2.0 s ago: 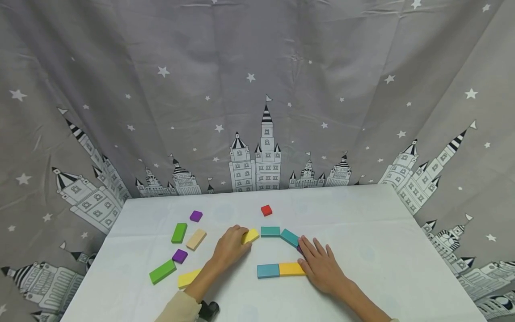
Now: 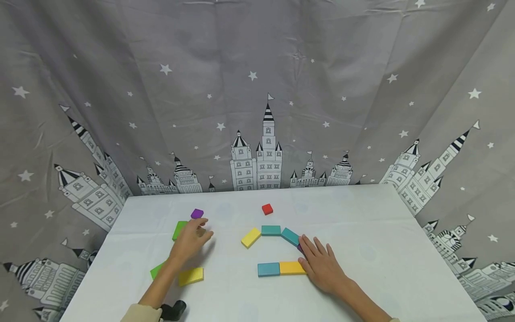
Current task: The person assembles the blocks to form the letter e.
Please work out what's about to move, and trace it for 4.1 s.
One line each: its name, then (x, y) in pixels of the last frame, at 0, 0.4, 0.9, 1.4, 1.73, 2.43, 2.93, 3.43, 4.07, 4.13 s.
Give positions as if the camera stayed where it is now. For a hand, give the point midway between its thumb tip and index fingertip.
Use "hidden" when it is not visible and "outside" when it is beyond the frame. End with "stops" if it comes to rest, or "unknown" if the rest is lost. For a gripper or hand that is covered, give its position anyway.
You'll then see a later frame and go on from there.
natural wood block: (200, 233) (200, 234) (210, 237) (227, 251) (234, 255) (242, 256) (243, 260) stops
left hand: (201, 227) (191, 233) (203, 236) (219, 248) (227, 252) (235, 253) (233, 253) (234, 254) (234, 231) (236, 227)

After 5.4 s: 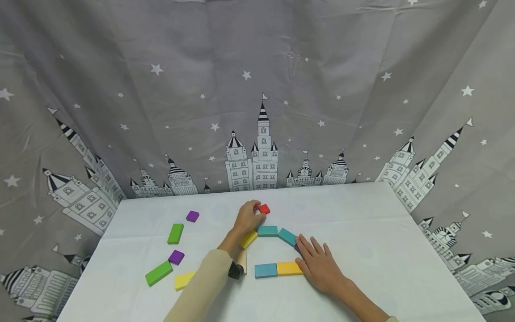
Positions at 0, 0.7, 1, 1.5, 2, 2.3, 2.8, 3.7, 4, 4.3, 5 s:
small red block: (264, 209) (260, 216) (255, 231) (251, 258) (252, 267) stops
left hand: (253, 209) (249, 215) (244, 231) (240, 258) (241, 266) (240, 268) stops

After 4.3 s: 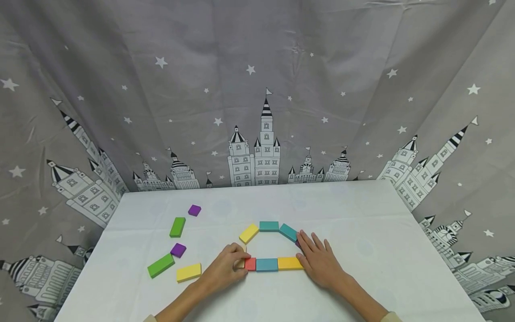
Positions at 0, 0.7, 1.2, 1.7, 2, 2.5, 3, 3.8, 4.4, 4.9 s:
yellow rectangular block: (188, 273) (188, 273) (188, 273) (188, 273) (188, 273) (189, 272) (190, 273) (194, 275) (202, 271) (220, 278)
left hand: (239, 263) (239, 263) (239, 263) (209, 253) (187, 258) (177, 270) (184, 273) (189, 274) (197, 270) (214, 276)

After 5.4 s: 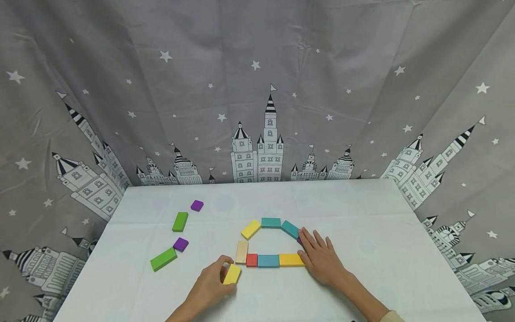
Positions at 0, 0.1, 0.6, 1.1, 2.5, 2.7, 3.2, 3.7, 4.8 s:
yellow rectangular block: (232, 276) (233, 276) (237, 280) (241, 280) stops
green rectangular block: (163, 259) (163, 259) (163, 259) (163, 259) (163, 259) (163, 259) (163, 259) (166, 257) (202, 256)
left hand: (225, 274) (226, 273) (227, 273) (231, 274) (234, 275) (234, 275) (217, 264) (158, 253) (191, 257)

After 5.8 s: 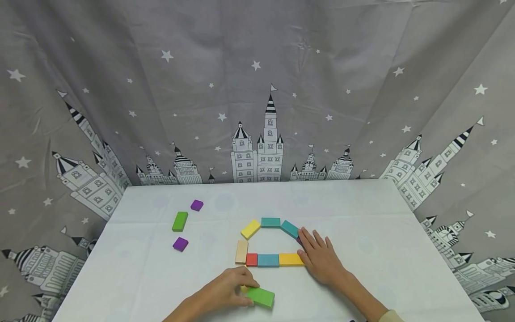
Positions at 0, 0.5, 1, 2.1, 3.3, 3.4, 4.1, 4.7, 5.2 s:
left hand: (248, 294) (250, 299) (250, 300) (250, 300) (250, 301) (250, 300) (199, 232) (162, 223) (169, 224)

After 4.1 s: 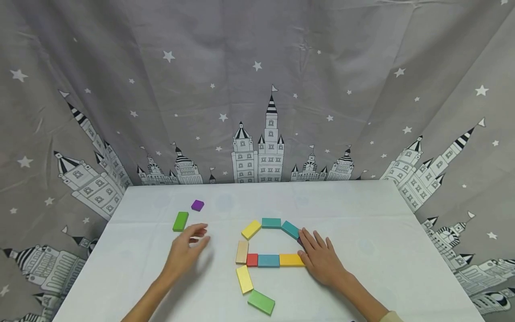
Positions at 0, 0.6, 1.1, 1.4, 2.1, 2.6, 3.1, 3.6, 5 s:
green rectangular block: (180, 221) (180, 221) (180, 221) (181, 223) (211, 225) (251, 254) (278, 288) (289, 305) (288, 309)
left hand: (199, 232) (163, 223) (170, 224) (170, 226) (199, 228) (237, 256) (265, 289) (276, 306) (273, 310)

